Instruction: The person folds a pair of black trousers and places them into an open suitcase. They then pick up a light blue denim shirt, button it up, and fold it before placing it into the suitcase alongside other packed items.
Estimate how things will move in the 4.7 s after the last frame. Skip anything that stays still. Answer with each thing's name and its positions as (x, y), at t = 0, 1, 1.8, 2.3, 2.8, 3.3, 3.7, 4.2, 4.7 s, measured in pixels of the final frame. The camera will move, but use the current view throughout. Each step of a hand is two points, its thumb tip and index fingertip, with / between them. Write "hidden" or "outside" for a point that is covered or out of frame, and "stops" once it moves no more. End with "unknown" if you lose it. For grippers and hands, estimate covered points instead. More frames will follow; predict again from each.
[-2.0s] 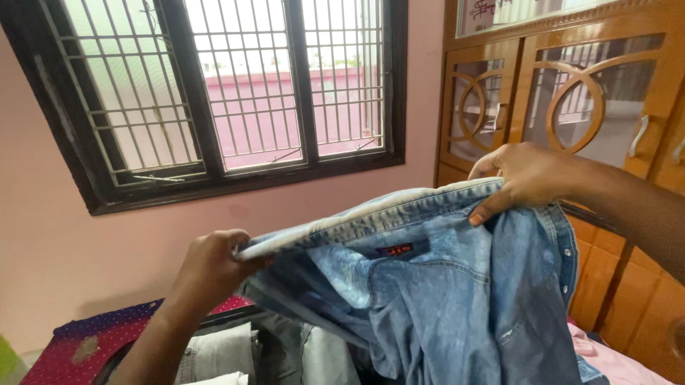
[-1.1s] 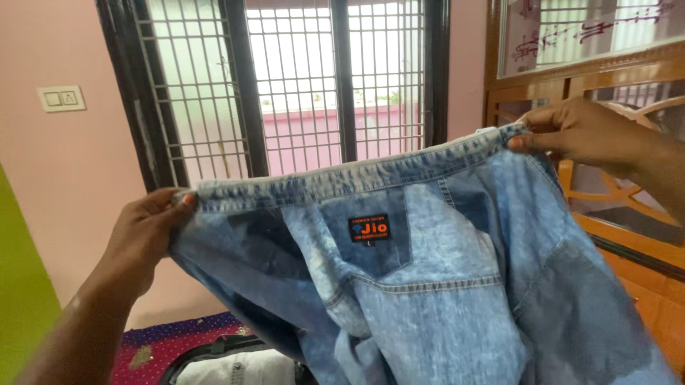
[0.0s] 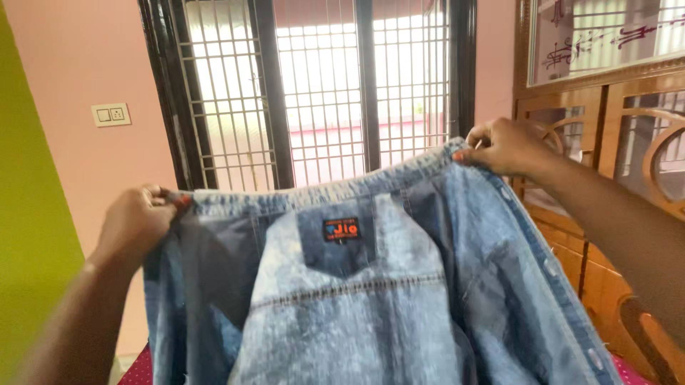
light blue denim shirt: (359, 305) outside outside outside outside outside outside stops
left hand: (183, 201)/(179, 203) (345, 349)/(339, 348) (371, 380)/(369, 384) (372, 382)/(376, 383) (369, 380)/(375, 382) (368, 379)/(373, 378) (373, 381)/(376, 376) (371, 377)/(380, 383) (373, 384)/outside
right hand: (452, 161)/(468, 153) (408, 321)/(405, 321) (387, 370)/(387, 367) (378, 381)/(379, 375) (380, 381)/(376, 374) (383, 378)/(372, 372) outside/(379, 378) outside/(378, 377) outside/(385, 381)

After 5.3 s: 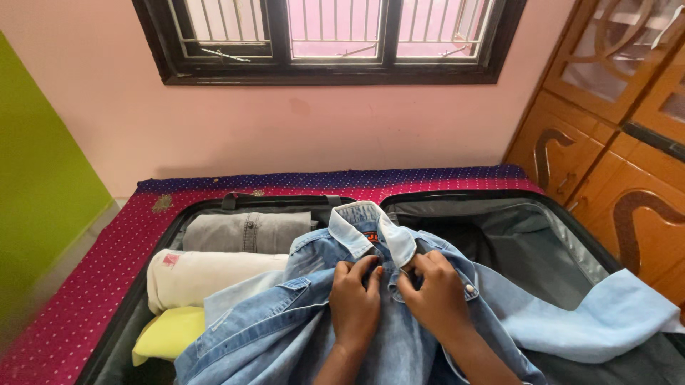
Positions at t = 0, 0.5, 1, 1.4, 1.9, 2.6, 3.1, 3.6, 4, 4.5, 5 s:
light blue denim shirt: (387, 326) (393, 325) (398, 333) (399, 340) (400, 342) (400, 344) (397, 344) (399, 345) (398, 346) (399, 347) (391, 341)
left hand: (378, 267)/(373, 258) (381, 259)/(375, 251) (380, 258)/(377, 260) (392, 266)/(390, 268) (395, 268)/(394, 270) (396, 269)/(395, 270) (392, 268)/(393, 267) (394, 268)/(393, 261) (391, 263)/(390, 261) (390, 262)/(391, 268) (373, 275)/(379, 260)
right hand: (402, 273)/(410, 267) (399, 278)/(405, 258) (417, 265)/(426, 245) (403, 268)/(415, 244) (402, 268)/(417, 249) (401, 271)/(419, 252) (401, 272)/(414, 246) (403, 273)/(414, 246) (398, 275)/(412, 245) (403, 271)/(416, 243) (405, 279)/(413, 266)

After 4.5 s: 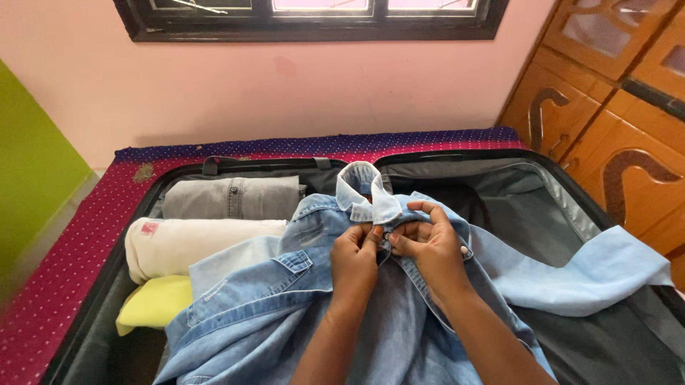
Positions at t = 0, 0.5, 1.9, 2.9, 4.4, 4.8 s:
light blue denim shirt: (387, 310) (379, 305) (371, 299) stops
left hand: (378, 226)/(379, 232) (360, 239)/(366, 224) (351, 239)/(353, 236) (371, 234)/(370, 226) stops
right hand: (392, 235)/(405, 206) (394, 243)/(402, 230) (385, 246)/(387, 247) (383, 240)/(384, 231) stops

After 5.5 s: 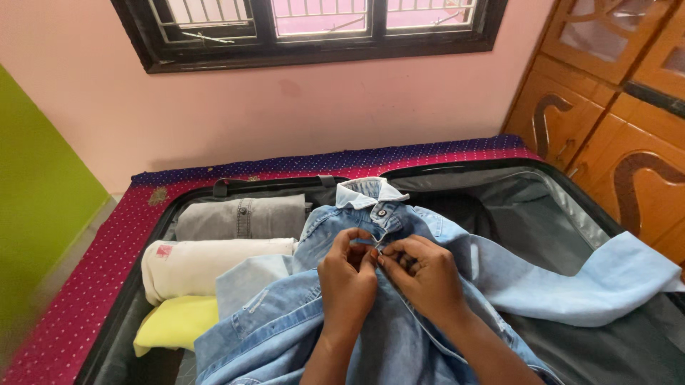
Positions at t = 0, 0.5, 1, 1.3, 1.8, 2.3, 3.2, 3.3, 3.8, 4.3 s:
light blue denim shirt: (383, 315) (375, 317) (378, 317) (384, 318) (376, 314) (374, 311) (368, 263) (363, 263) (361, 276) (362, 275)
left hand: (371, 251)/(370, 239) (375, 252)/(371, 245) (376, 250)/(356, 236) (387, 258)/(372, 239) (318, 236)/(297, 217) (304, 240)/(303, 229) (278, 176)/(283, 155) (280, 184)/(275, 154) (324, 234)/(319, 216) (326, 284)/(312, 280)
right hand: (383, 259)/(387, 251) (381, 261)/(387, 254) (392, 252)/(389, 252) (410, 238)/(413, 227) (411, 252)/(421, 229) (411, 254)/(430, 236) (405, 165)/(413, 161) (395, 169)/(408, 158) (372, 230)/(382, 211) (397, 253)/(402, 246)

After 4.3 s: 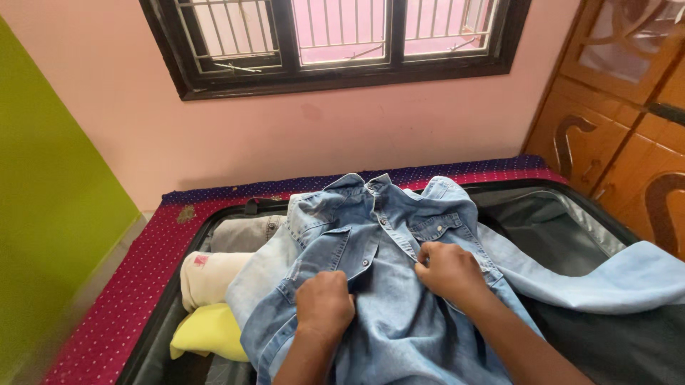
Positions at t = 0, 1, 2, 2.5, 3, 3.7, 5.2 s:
light blue denim shirt: (385, 289) (391, 288) (392, 277) (394, 277) (397, 280) (393, 283) (393, 285)
left hand: (351, 297)/(338, 292) (414, 321)/(406, 325) (406, 287)/(402, 260) (410, 281)/(405, 272) (404, 270)/(404, 272) (401, 268)/(401, 268) (397, 269)/(385, 257)
right hand: (419, 269)/(424, 262) (405, 295)/(415, 294) (421, 279)/(413, 258) (419, 275)/(422, 268) (420, 265)/(423, 257) (411, 275)/(412, 265) (406, 278)/(410, 268)

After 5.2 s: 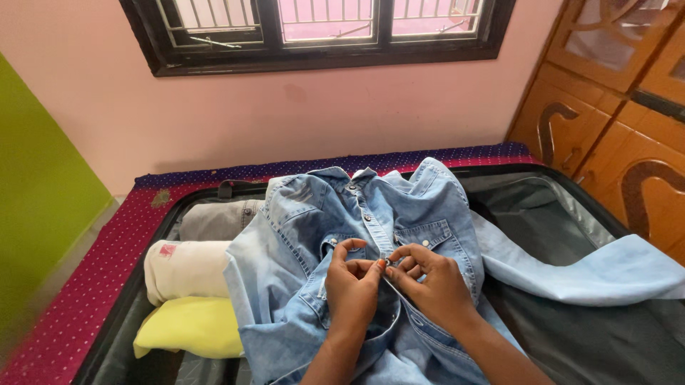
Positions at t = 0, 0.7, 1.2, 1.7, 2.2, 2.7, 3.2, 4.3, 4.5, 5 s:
left hand: (380, 261)/(367, 248) (381, 259)/(372, 250) (376, 254)/(356, 246) (383, 296)/(380, 286) (395, 334)/(393, 325) (396, 295)/(393, 286) (405, 288)/(403, 282) (396, 281)/(392, 282) (397, 284)/(395, 286) (401, 283)/(384, 256)
right hand: (389, 271)/(393, 260) (391, 269)/(393, 263) (390, 264)/(392, 258) (396, 297)/(402, 283) (419, 329)/(419, 323) (415, 287)/(421, 284) (415, 291)/(412, 285) (403, 292)/(402, 286) (405, 298)/(405, 286) (415, 284)/(406, 287)

